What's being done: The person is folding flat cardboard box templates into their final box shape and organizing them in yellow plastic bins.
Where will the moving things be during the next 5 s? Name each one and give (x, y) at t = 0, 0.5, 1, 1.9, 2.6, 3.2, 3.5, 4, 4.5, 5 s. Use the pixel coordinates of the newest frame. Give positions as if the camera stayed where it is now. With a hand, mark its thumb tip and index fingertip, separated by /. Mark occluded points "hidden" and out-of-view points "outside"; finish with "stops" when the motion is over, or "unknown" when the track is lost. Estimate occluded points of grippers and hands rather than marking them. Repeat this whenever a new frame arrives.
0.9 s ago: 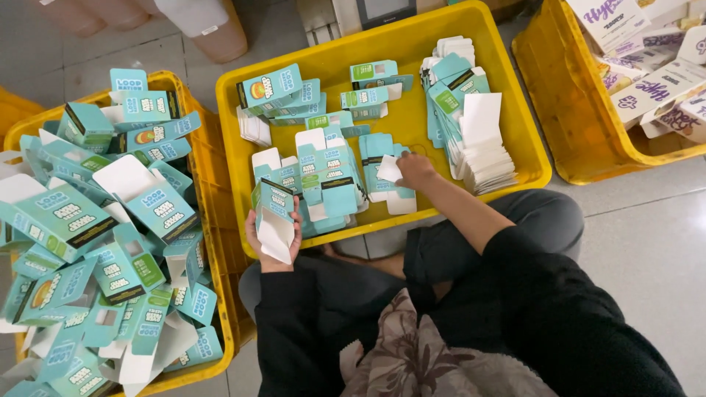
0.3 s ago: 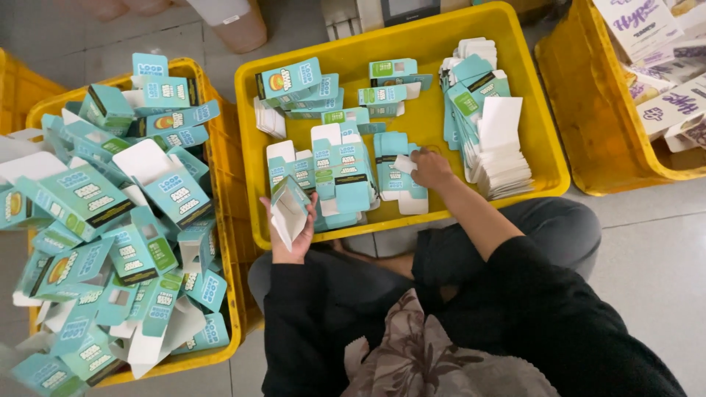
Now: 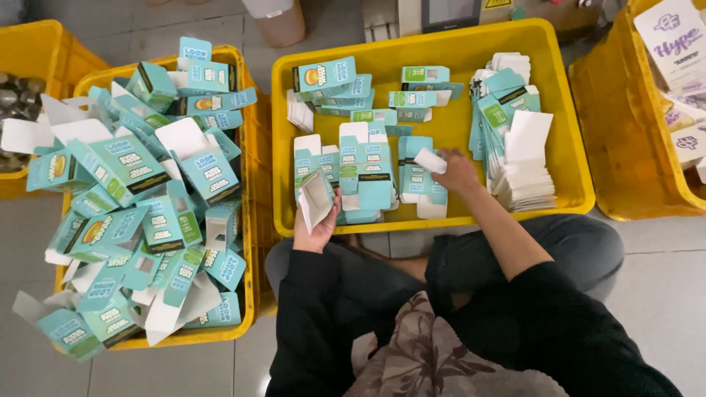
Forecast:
teal cardboard box: (316, 198) (317, 197) (314, 200) (318, 195) (332, 196) (393, 217) (395, 209) (398, 219) (392, 218) (395, 213)
small white cardboard insert: (430, 161) (332, 201) hidden hidden hidden hidden hidden hidden hidden hidden
left hand: (299, 190)/(329, 190) (293, 186)/(316, 188) (296, 188)/(316, 186) (305, 188)/(324, 187) (313, 188)/(331, 190) (369, 197)/(393, 210) (385, 265)/(375, 196) (407, 227)/(387, 204) (405, 230)/(385, 204) (401, 225)/(385, 206)
right hand: (434, 174)/(438, 154) (349, 191)/(331, 197) (316, 205)/(310, 207) (323, 205)/(326, 209) (357, 215)/(342, 197) (420, 234)/(410, 183) (412, 243)/(414, 200) (422, 246)/(419, 238) (412, 221)/(391, 218) (411, 225)/(414, 234)

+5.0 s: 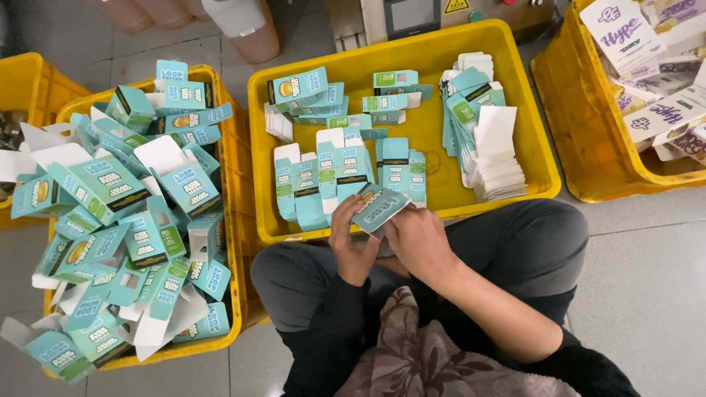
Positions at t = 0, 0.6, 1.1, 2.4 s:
teal cardboard box: (378, 211) (387, 220) (370, 212) (350, 70)
left hand: (378, 219)/(360, 201) (371, 233)/(371, 206) (391, 232)/(365, 212) (400, 277)/(402, 258)
right hand: (387, 217)/(391, 226) (388, 236)/(377, 240) (427, 229)/(417, 207) (389, 140)/(400, 115)

